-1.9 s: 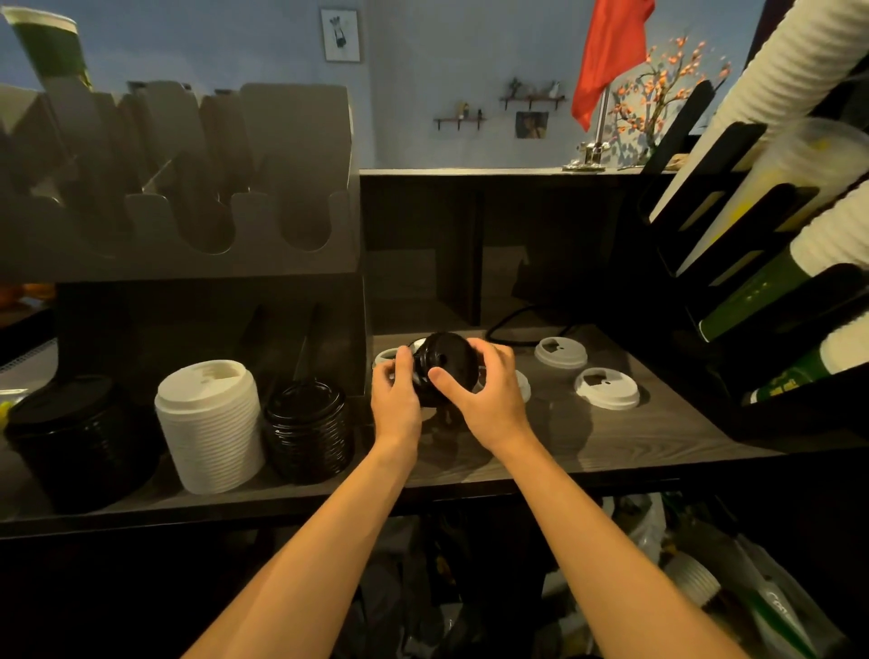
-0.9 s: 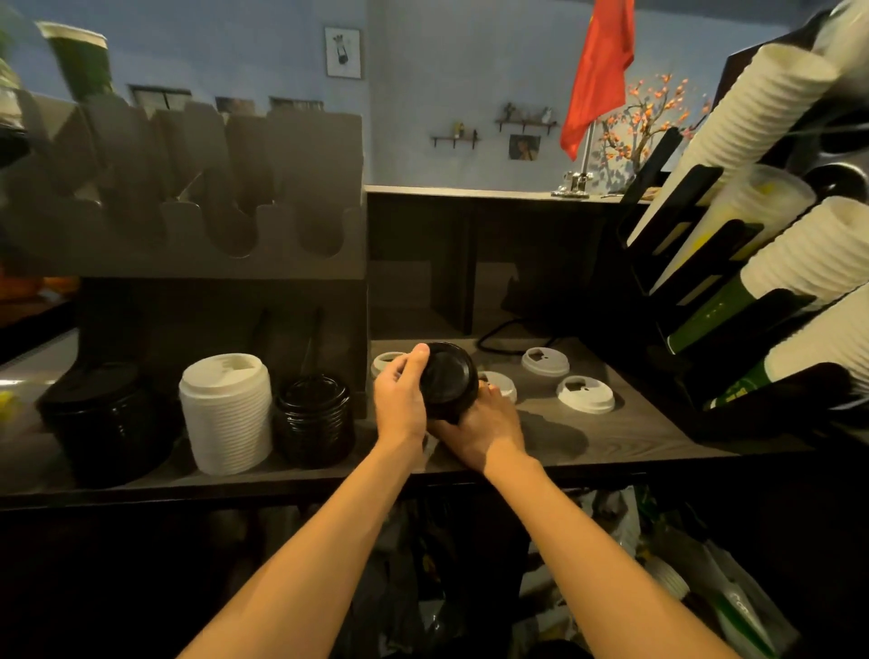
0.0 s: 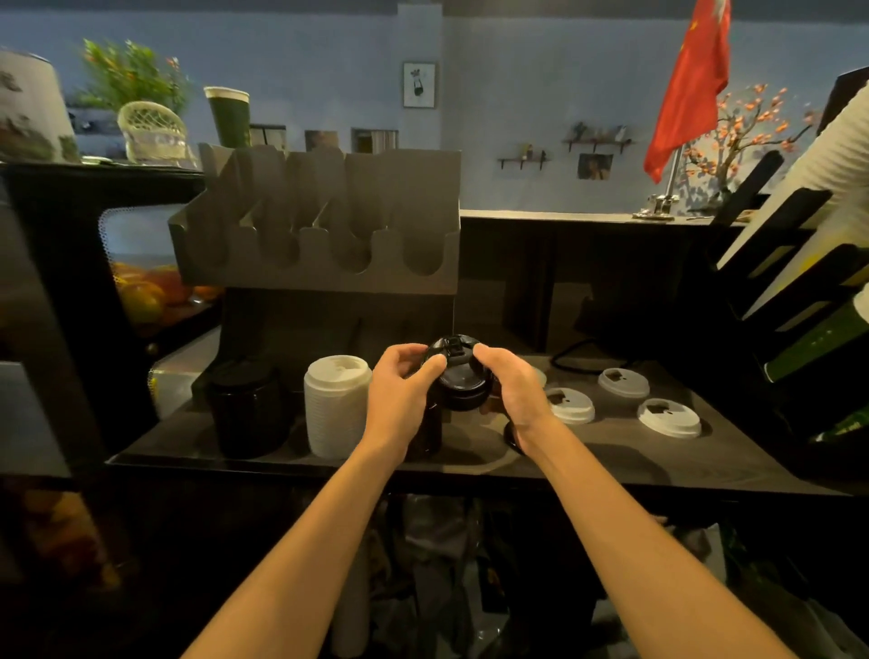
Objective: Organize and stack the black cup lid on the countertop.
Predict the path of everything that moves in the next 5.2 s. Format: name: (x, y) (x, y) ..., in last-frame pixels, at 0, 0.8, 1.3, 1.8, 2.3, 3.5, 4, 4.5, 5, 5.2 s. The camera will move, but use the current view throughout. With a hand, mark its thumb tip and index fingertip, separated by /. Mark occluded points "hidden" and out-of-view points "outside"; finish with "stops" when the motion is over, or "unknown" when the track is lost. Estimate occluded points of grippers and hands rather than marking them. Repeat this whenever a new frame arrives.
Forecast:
small stack of glossy black cup lids: (458, 371) (411, 375) (409, 383) stops
black cup lid: (515, 436) (515, 436) (515, 436) (515, 436) (515, 436) (545, 420) (487, 372) (277, 376) (164, 419) (160, 434)
left hand: (441, 353)/(425, 342) (421, 397)/(405, 363) (417, 396)/(396, 380) (411, 371)/(400, 374) (503, 387)/(504, 382) (550, 448)/(513, 372) (457, 356)/(462, 335) (246, 365)/(247, 348) (127, 402)/(123, 390) (138, 421)/(131, 407)
right hand: (475, 346)/(463, 356) (434, 351)/(444, 390) (421, 365)/(421, 370) (435, 350)/(431, 382) (512, 382)/(506, 383) (546, 394)/(543, 400) (498, 352)/(493, 344) (294, 361)/(317, 317) (138, 451)/(182, 400) (133, 462)/(173, 419)

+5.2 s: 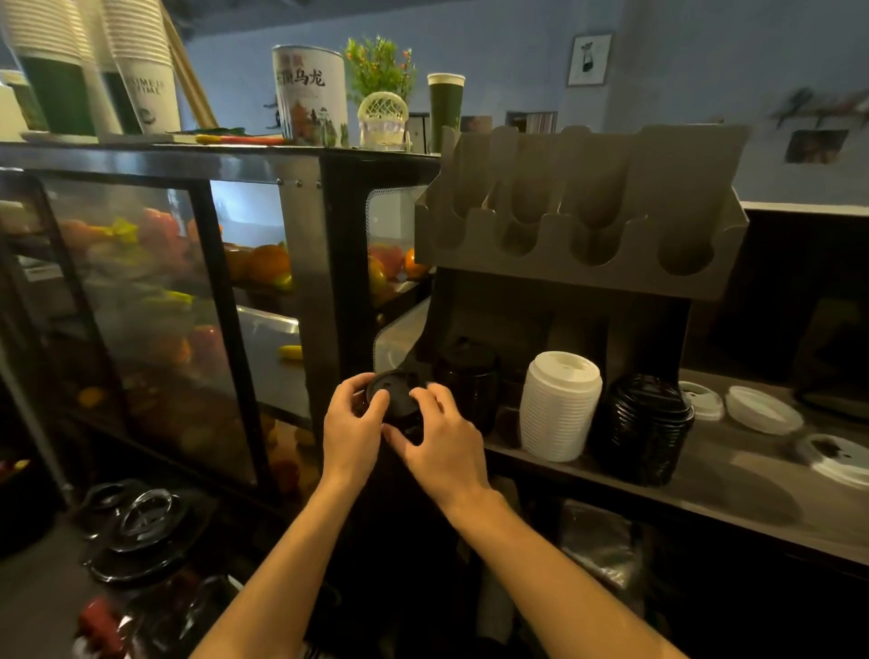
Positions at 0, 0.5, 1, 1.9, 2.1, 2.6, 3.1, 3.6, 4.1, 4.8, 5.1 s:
black cup lid: hidden hidden hidden hidden hidden hidden hidden (487, 353) (505, 307) (478, 319) (476, 333)
left hand: (383, 385)/(375, 371) (394, 390)/(374, 377) (389, 391)/(389, 384) (511, 365)/(500, 346) (499, 379)/(486, 353) (481, 331)/(474, 319) (470, 333)/(476, 334) (470, 335)/(480, 343) (465, 321)/(448, 304) (461, 296)/(445, 293) (454, 317)/(439, 312)
right hand: (383, 422)/(409, 389) (405, 417)/(406, 389) (408, 419)/(402, 392) (616, 373)/(612, 355) (587, 368)/(583, 354) (510, 321)/(504, 306) (497, 365)/(504, 358) (493, 364)/(493, 355) (515, 299)/(505, 286) (494, 304)/(485, 294) (488, 313)/(490, 327)

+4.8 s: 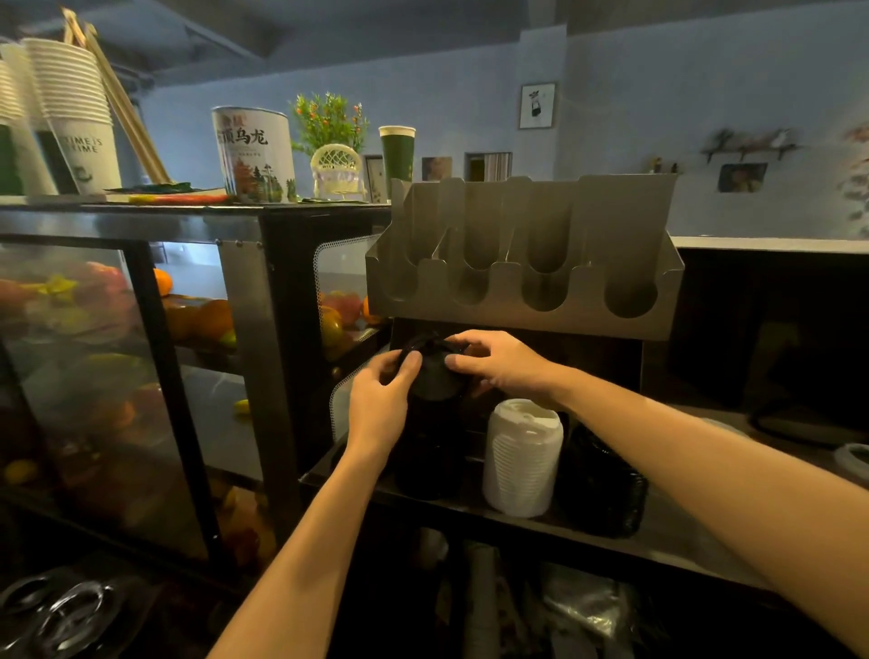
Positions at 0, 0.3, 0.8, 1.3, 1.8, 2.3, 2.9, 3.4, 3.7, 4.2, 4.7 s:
black cup lid: (433, 371) (433, 385) (427, 407) (430, 410) (429, 409) (433, 411) (436, 414) (440, 414) (436, 415) (437, 413) (450, 417)
left hand: (414, 350)/(399, 345) (408, 370)/(394, 364) (407, 397)/(407, 397) (411, 398)/(407, 396) (406, 395)/(403, 396) (414, 401)/(409, 399) (417, 401)/(406, 396) (419, 402)/(404, 387) (420, 401)/(400, 389) (413, 395)/(404, 392) (486, 371)/(482, 357)
right hand: (448, 356)/(439, 345) (444, 364)/(447, 377) (436, 392)/(443, 402) (438, 396)/(443, 400) (440, 394)/(438, 396) (441, 398)/(436, 397) (445, 401)/(441, 393) (449, 399)/(451, 394) (444, 403)/(457, 398) (451, 406)/(451, 389) (530, 366)/(521, 361)

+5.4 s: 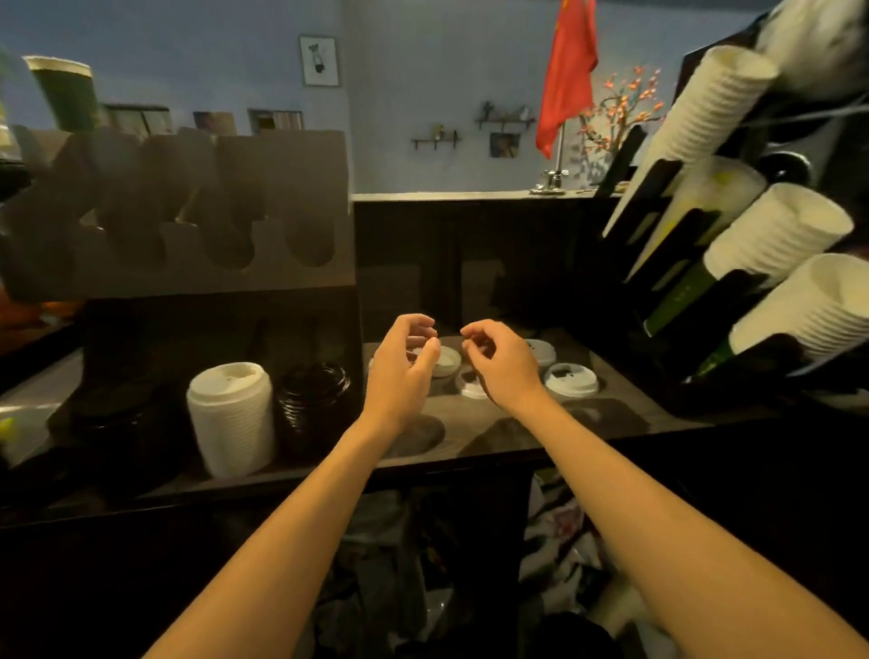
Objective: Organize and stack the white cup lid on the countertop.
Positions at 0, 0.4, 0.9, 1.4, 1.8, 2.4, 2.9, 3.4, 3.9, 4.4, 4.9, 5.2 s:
white cup lid: (444, 360) (444, 360) (443, 355) (448, 379) (449, 379) (464, 350) (470, 362) (469, 372) (507, 368) (503, 368) (478, 361) (468, 360)
white cup lid: (472, 383) (472, 383) (481, 360) (461, 371) (461, 373) (489, 346) (477, 356) (473, 365) (510, 362) (506, 361) (481, 353) (471, 353)
white cup lid: (540, 353) (540, 353) (540, 353) (540, 353) (540, 353) (540, 353) (540, 353) (540, 353) (540, 353) (540, 353) (540, 353) (519, 341)
white cup lid: (570, 380) (570, 380) (570, 380) (570, 380) (570, 380) (570, 380) (570, 380) (570, 380) (558, 366) (514, 360) (482, 351) (472, 350)
left hand: (437, 335)/(435, 320) (450, 370)/(447, 344) (451, 347)/(448, 352) (434, 339)/(458, 358) (442, 353)/(460, 356) (451, 354)/(459, 347) (453, 348)/(469, 351) (465, 352)/(466, 360) (504, 335)/(500, 352) (502, 339)/(501, 353) (471, 329)/(466, 340) (465, 329)/(456, 340)
right hand: (466, 339)/(461, 331) (469, 393)/(485, 353) (465, 368)/(482, 333) (453, 396)/(458, 341) (456, 401)/(452, 343) (474, 353)/(497, 328) (460, 378)/(479, 325) (513, 353)/(536, 334) (543, 366)/(563, 346) (498, 377)/(511, 330) (514, 354)/(534, 322) (509, 341)/(527, 320)

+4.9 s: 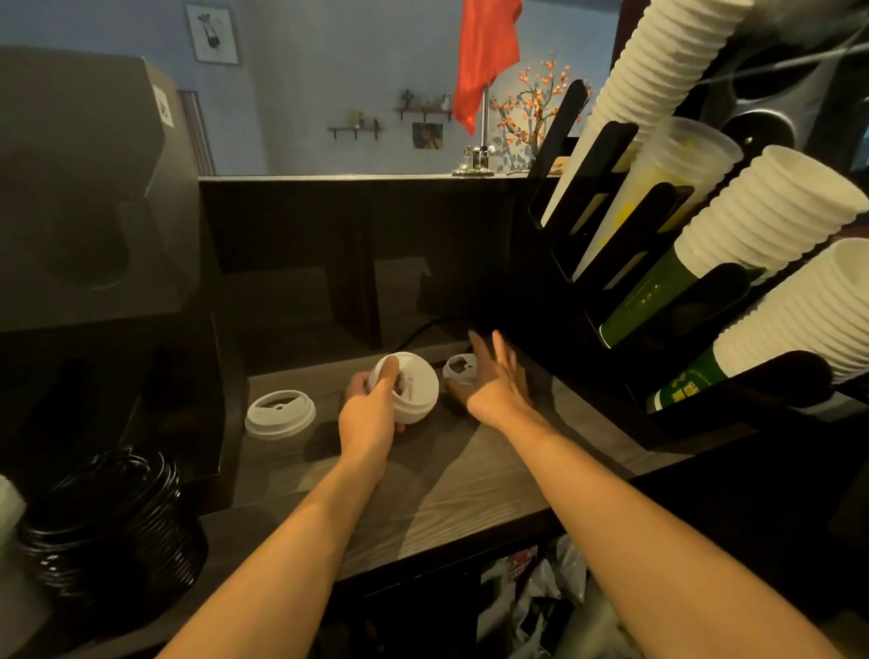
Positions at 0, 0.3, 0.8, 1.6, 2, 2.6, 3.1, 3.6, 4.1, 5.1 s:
white cup lid: (280, 414) (280, 414) (280, 414) hidden hidden (332, 396) (309, 415) (325, 387) (284, 330) outside
white cup lid: (405, 390) (392, 389) (395, 377) (287, 421) (286, 420) (301, 419) (310, 433) (326, 394) (284, 341) outside
white cup lid: (405, 387) (392, 387) (395, 374) (287, 418) (288, 418) (302, 415) (310, 428) (326, 393) (283, 339) outside
white cup lid: (463, 368) (454, 357) (412, 370) (256, 423) (241, 428) (272, 422) (279, 438) (302, 406) (150, 367) outside
white cup lid: (406, 383) (393, 382) (397, 371) (256, 427) (240, 429) (271, 425) (280, 443) (303, 407) (153, 374) hidden
left hand: (389, 356)/(385, 370) (381, 356)/(370, 370) (395, 355)/(384, 360) (261, 391)/(252, 404) (258, 394)/(260, 409) (272, 386)/(271, 402) (301, 403)/(283, 391) (318, 391)/(286, 392) (270, 330)/(260, 313) outside
right hand: (450, 379)/(471, 335) (442, 365)/(463, 334) (393, 391)/(414, 334) (329, 402)/(316, 380) (288, 426)/(300, 396) (327, 431)/(339, 357) (304, 424)/(296, 372) (325, 391)/(340, 355) (321, 303)/(311, 296) outside

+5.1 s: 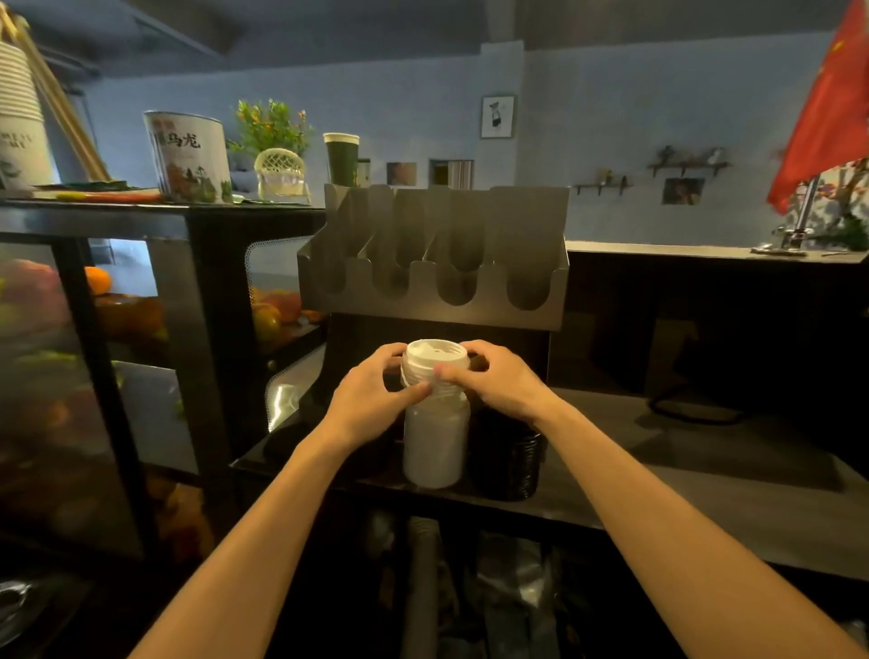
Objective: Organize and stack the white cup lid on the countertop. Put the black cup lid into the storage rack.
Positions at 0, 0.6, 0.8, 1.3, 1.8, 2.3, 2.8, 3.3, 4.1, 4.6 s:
white cup lid: (436, 355) (440, 377) stops
white cup lid: (436, 372) (438, 393) (438, 393) hidden hidden hidden hidden hidden hidden hidden
white cup lid: (436, 368) (438, 389) (438, 389) hidden hidden hidden hidden hidden hidden hidden
white cup lid: (436, 360) (440, 381) (440, 381) hidden hidden hidden hidden hidden hidden hidden
white cup lid: (436, 364) (440, 385) (440, 385) hidden hidden hidden hidden hidden hidden hidden
left hand: (433, 382)/(411, 342) (418, 367)/(414, 366) (422, 367)/(415, 372) (441, 346)/(436, 332) (565, 377)/(562, 361) (621, 442)/(627, 428) (637, 396)/(636, 390) (622, 319)/(621, 327) (560, 336)/(554, 338) (504, 387)/(507, 412)
right hand: (437, 359)/(450, 348) (432, 390)/(461, 381) (431, 393)/(465, 386) (458, 358)/(474, 349) (586, 385)/(581, 376) (658, 451)/(652, 437) (665, 389)/(663, 381) (669, 315)/(659, 321) (623, 327)/(611, 338) (546, 367)/(545, 395)

